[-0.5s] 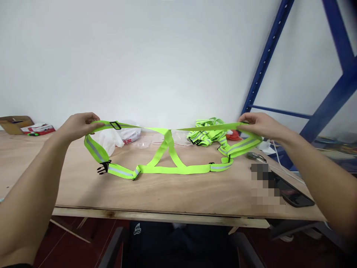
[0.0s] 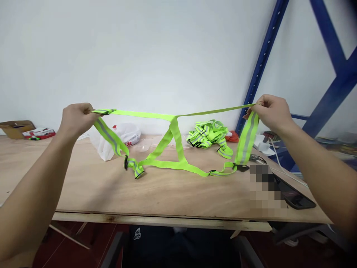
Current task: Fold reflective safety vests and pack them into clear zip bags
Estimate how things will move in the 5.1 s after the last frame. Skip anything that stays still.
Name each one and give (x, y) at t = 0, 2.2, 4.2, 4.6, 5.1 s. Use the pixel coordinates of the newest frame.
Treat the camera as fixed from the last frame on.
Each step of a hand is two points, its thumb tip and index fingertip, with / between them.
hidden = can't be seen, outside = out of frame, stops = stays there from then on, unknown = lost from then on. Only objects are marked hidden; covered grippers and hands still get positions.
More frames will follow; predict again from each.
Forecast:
neon green reflective strap vest: (177, 140) (181, 163) (178, 165) (182, 167) (180, 168)
left hand: (99, 116)/(95, 117) (144, 154)/(144, 145) (129, 197)/(133, 182) (128, 199)/(141, 193) (90, 185)/(93, 177)

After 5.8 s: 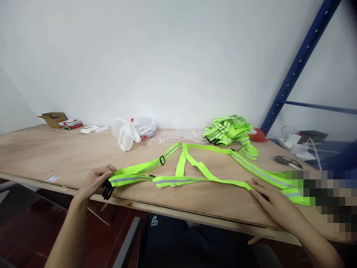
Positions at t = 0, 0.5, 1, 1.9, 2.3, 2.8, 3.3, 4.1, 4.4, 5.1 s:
left hand: (114, 168)/(109, 179) (147, 164)/(146, 162) (156, 178)/(162, 168) (143, 177)/(144, 183) (150, 174)/(146, 178) (156, 188)/(158, 175) (156, 187)/(158, 175) (156, 187)/(157, 174) (149, 185)/(152, 173) (133, 174)/(133, 171)
right hand: (249, 191)/(245, 183) (250, 190)/(245, 183) (250, 191)/(245, 182) (250, 190)/(245, 181) (249, 190)/(245, 181) (232, 172)/(228, 165) (166, 158)/(164, 157) (171, 150)/(167, 146) (164, 158)/(163, 152) (163, 156)/(166, 148)

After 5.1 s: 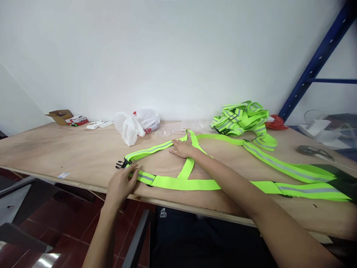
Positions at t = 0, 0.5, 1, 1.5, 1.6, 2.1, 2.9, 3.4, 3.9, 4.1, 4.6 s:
neon green reflective strap vest: (201, 160) (199, 157) (203, 158) (204, 158) (204, 156) (207, 158) (199, 163) (201, 163) (199, 164) (196, 164) (193, 163)
black smartphone: (343, 181) (343, 181) (343, 181) (343, 181) (343, 181) (343, 181) (343, 181) (343, 181) outside outside outside
left hand: (138, 170)/(138, 166) (132, 168)/(133, 167) (158, 151)/(155, 145) (171, 153)/(166, 145) (168, 150)/(163, 144) (213, 207)/(216, 182) (191, 206)/(196, 188) (237, 230)/(242, 201) (230, 226)/(233, 199) (227, 224)/(229, 198) (223, 221)/(226, 197)
right hand: (169, 150)/(171, 141) (170, 147)/(170, 141) (210, 135)/(206, 133) (216, 142)/(214, 136) (216, 142)/(214, 136) (245, 143)/(243, 138) unknown

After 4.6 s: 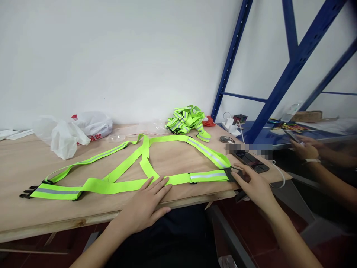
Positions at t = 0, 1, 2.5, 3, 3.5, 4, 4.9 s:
neon green reflective strap vest: (146, 163) (148, 164) (152, 159) (148, 160) (151, 160) (152, 158) (155, 158)
left hand: (169, 208)/(173, 187) (210, 208)/(206, 183) (185, 147)/(194, 161) (177, 162)/(178, 150) (33, 186)/(21, 199) (57, 182)/(37, 196) (136, 164)/(138, 163)
right hand: (232, 171)/(233, 166) (228, 173)/(230, 160) (196, 170)/(190, 169) (184, 184)/(179, 181) (186, 182)/(182, 179) (185, 178)/(186, 175) (189, 177)/(191, 175)

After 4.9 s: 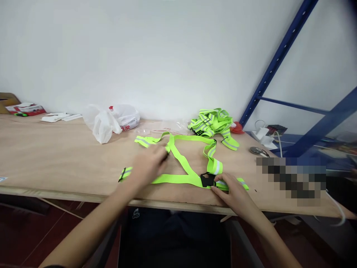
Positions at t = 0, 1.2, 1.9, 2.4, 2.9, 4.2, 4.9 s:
left hand: (162, 160)/(164, 159) (183, 182)/(181, 169) (188, 179)/(186, 167) (186, 179)/(188, 169) (181, 183)/(184, 171) (185, 188)/(186, 170) (187, 190)/(188, 171)
right hand: (213, 184)/(215, 183) (203, 187)/(200, 179) (204, 187)/(200, 178) (206, 188)/(200, 178) (209, 185)/(204, 176) (209, 187)/(206, 175) (206, 188)/(202, 175)

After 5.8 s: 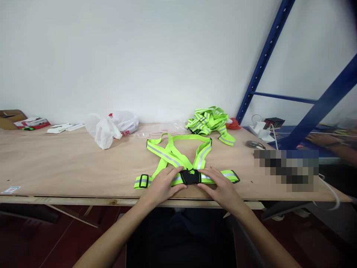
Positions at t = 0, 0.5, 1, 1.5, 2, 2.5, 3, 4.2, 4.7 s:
left hand: (185, 186)/(185, 168) (167, 176)/(168, 165) (146, 187)/(150, 175) (142, 181)/(145, 166) (143, 181)/(145, 166) (144, 181)/(146, 168) (144, 181)/(146, 168) (132, 183)/(135, 170) (137, 191)/(142, 179)
right hand: (200, 182)/(197, 171) (218, 179)/(217, 166) (232, 181)/(227, 169) (230, 182)/(224, 169) (231, 172)/(231, 156) (222, 174)/(219, 163) (219, 178)/(216, 161) (237, 186)/(228, 176) (238, 193)/(231, 185)

